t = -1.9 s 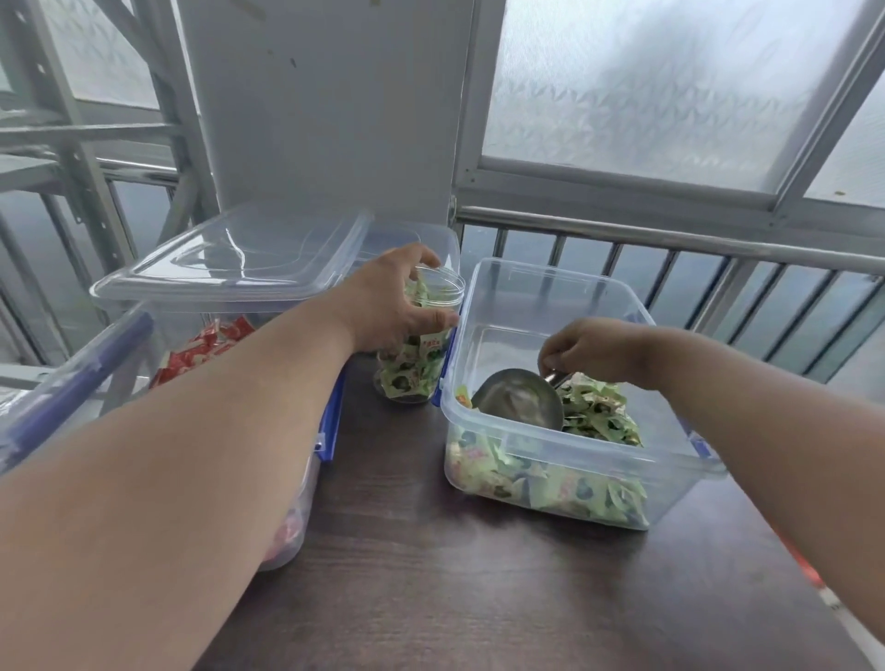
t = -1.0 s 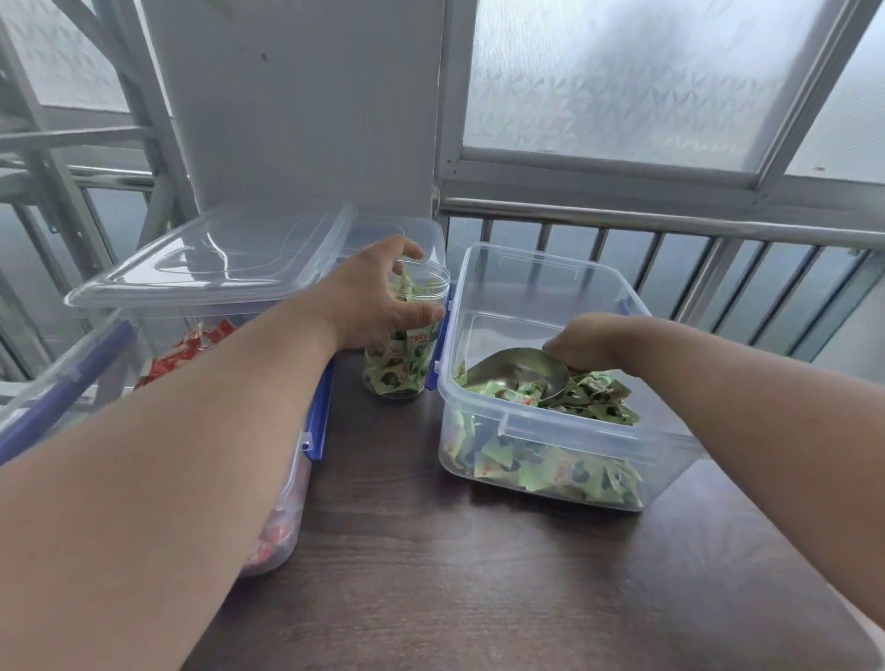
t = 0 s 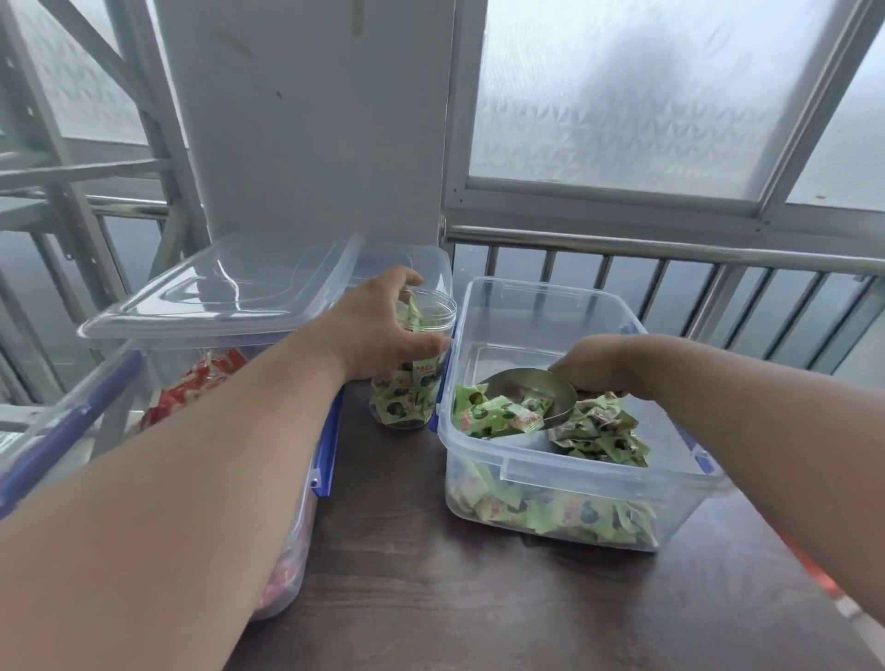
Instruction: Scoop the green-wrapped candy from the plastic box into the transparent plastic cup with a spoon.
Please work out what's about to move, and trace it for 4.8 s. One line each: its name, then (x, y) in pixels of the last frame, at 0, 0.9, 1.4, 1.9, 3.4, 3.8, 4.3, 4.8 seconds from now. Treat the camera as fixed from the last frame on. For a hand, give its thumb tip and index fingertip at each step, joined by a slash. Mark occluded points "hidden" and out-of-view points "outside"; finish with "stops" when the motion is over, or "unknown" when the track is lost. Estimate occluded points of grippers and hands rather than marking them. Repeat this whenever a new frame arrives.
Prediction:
metal scoop: (528, 397) (485, 277) (452, 256) (438, 218) (592, 326) (603, 356) (523, 418) (537, 332)
left hand: (447, 340)/(423, 278) (457, 341)/(421, 255) (434, 304)/(427, 236) (423, 287)/(435, 223) (445, 335)/(421, 327) (448, 333)/(416, 270) (450, 335)/(412, 284) (453, 337)/(413, 277)
right hand: (569, 388)/(581, 389) (541, 251)/(550, 275) (503, 184)/(520, 201) (462, 108)/(494, 137) (614, 249)/(642, 254) (623, 282)/(634, 283) (549, 377)/(571, 403) (574, 309)/(594, 331)

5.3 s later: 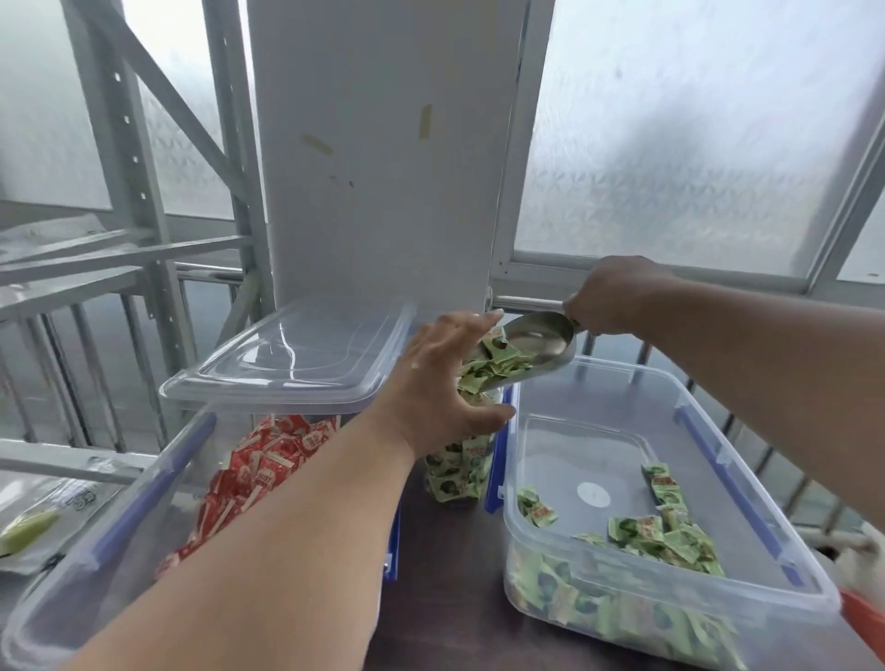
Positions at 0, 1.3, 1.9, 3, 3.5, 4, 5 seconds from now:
metal scoop: (530, 344) (540, 326) (592, 360) (566, 449) (565, 442) (567, 505) (532, 350)
left hand: (510, 409)/(499, 314) (480, 377)/(518, 355) (471, 378)/(501, 370) (475, 382)/(489, 387) (483, 428)/(451, 352) (471, 434)/(458, 359) (473, 436)/(452, 347)
right hand: (583, 308)/(593, 326) (600, 272)/(609, 277) (662, 324)/(687, 337) (626, 415)/(600, 397) (582, 408)/(631, 415) (572, 468)/(620, 475) (569, 333)/(597, 368)

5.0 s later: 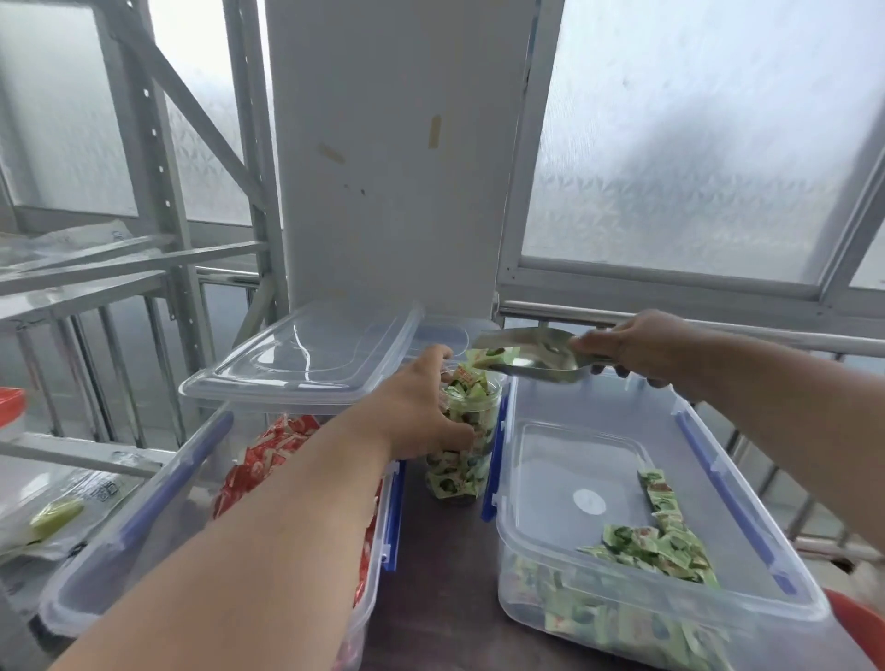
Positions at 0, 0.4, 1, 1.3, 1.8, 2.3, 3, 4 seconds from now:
metal scoop: (534, 354) (508, 338) (550, 348) (553, 372) (574, 435) (581, 431) (579, 432) (581, 439)
left hand: (474, 436)/(456, 350) (481, 410)/(475, 337) (465, 377)/(490, 342) (447, 377)/(480, 360) (448, 375)/(477, 361) (481, 405)/(474, 372) (482, 407)/(480, 351) (485, 424)/(470, 350)
right hand: (569, 338)/(597, 372) (531, 299)/(589, 332) (592, 321)/(636, 364) (607, 354)/(608, 402) (615, 436)/(626, 460) (618, 478)/(622, 486) (622, 486)/(630, 495) (667, 418)/(641, 427)

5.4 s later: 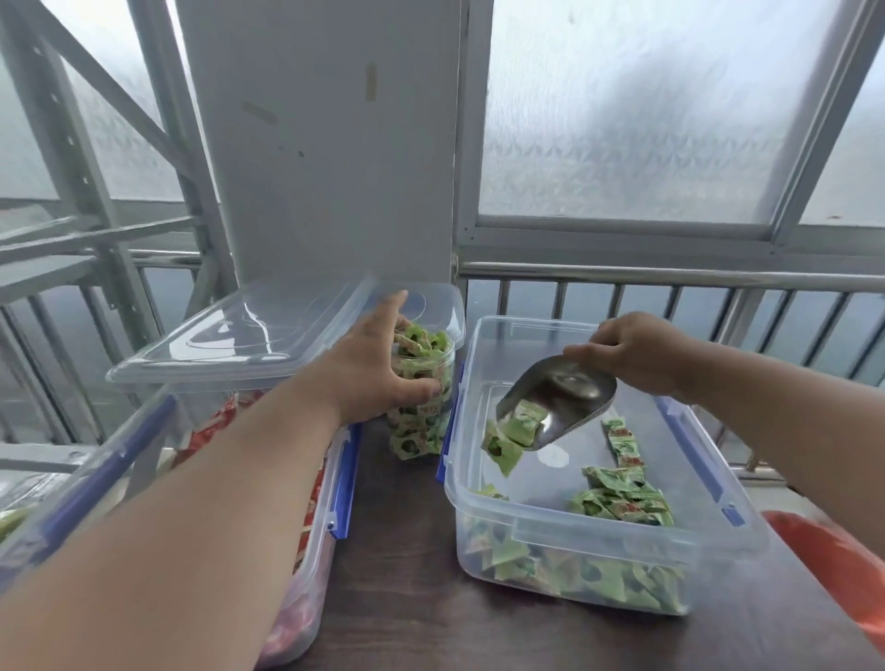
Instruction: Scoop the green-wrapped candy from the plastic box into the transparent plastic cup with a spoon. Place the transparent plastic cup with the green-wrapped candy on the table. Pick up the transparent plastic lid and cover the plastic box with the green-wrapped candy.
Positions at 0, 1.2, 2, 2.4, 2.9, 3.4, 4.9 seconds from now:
metal scoop: (559, 398) (502, 308) (515, 346) (540, 393) (544, 399) (548, 405) (548, 405)
transparent plastic lid: (249, 331) (249, 331) (249, 331) (249, 331) (249, 331) (257, 329) (235, 498)
left hand: (441, 388)/(409, 291) (444, 364)/(428, 333) (441, 371)/(411, 352) (452, 372)/(410, 312) (345, 363)/(311, 288) (277, 391)/(292, 343) (67, 626)/outside
right hand: (561, 349)/(587, 381) (536, 260)/(559, 302) (570, 315)/(574, 352) (562, 411)/(577, 422) (419, 356)/(417, 344) (310, 431)/(304, 429) (345, 589)/(345, 580)

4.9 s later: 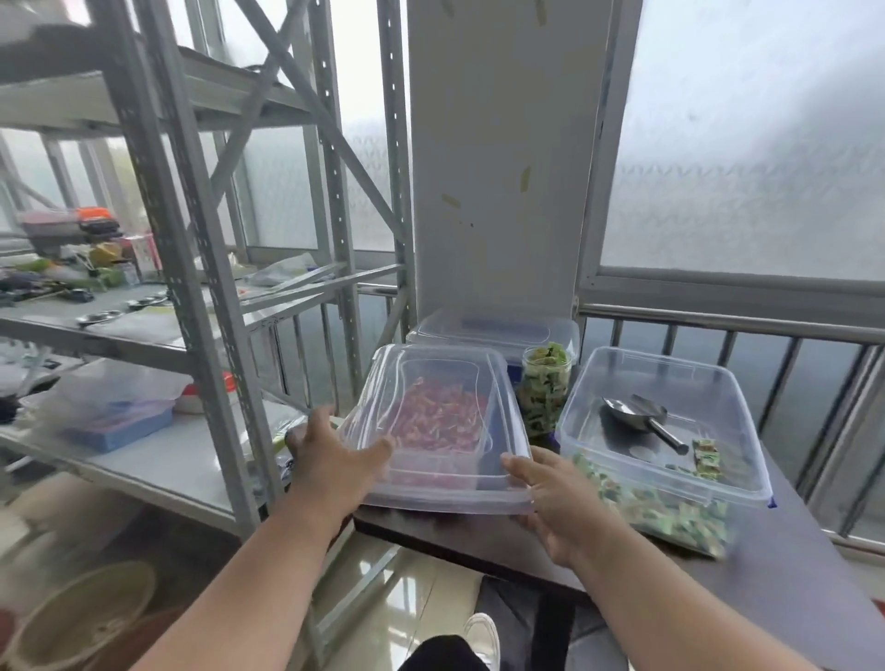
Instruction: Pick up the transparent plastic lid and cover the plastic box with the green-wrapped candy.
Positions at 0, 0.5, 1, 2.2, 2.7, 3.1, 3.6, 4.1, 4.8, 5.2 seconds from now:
transparent plastic lid: (438, 422) (557, 241) (687, 311) (746, 416) (689, 355) (679, 380) (681, 400) (685, 408) (676, 428) (682, 420)
left hand: (397, 440)/(334, 407) (540, 408)/(524, 332) (585, 379)/(567, 373) (643, 474)/(623, 365) (640, 432)/(586, 364) (640, 445)/(597, 399) (668, 441)/(596, 434) (674, 413)/(611, 392) (674, 423)/(634, 374) (678, 423)/(637, 379)
right hand: (500, 462)/(498, 463) (558, 358)/(553, 323) (690, 408)/(673, 357) (840, 471)/(826, 419) (720, 429)/(810, 387) (725, 442)/(785, 401) (789, 451)/(776, 420) (753, 405)/(752, 413) (666, 359)/(679, 349) (685, 388)/(707, 368)

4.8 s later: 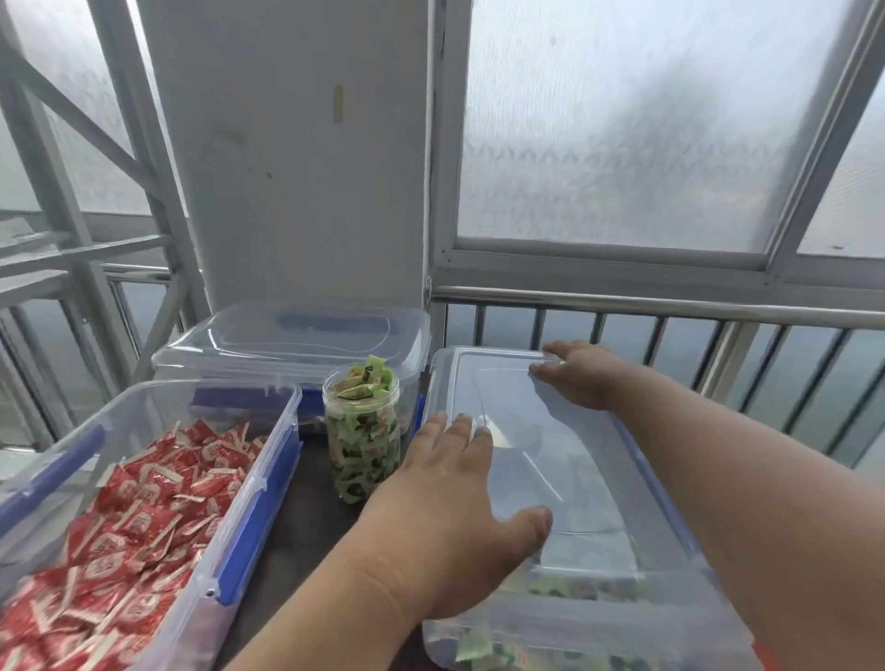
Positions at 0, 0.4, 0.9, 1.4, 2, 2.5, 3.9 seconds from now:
transparent plastic lid: (546, 470) (553, 467) (569, 484) (577, 493) (563, 471) (557, 473) (521, 370)
clear plastic box of green candy: (556, 533) (556, 533) (556, 533) (573, 573) (555, 545) (555, 552) (523, 420)
left hand: (540, 499)/(485, 407) (544, 502)/(488, 414) (543, 596)/(486, 480) (516, 658)/(444, 509) (458, 535)/(443, 511) (425, 515)/(435, 488) (492, 435)/(462, 423)
right hand: (532, 363)/(548, 345) (555, 413)/(581, 374) (697, 605)/(683, 506) (688, 662)/(708, 553) (700, 561)/(665, 541) (707, 557)/(700, 513) (537, 439)/(545, 408)

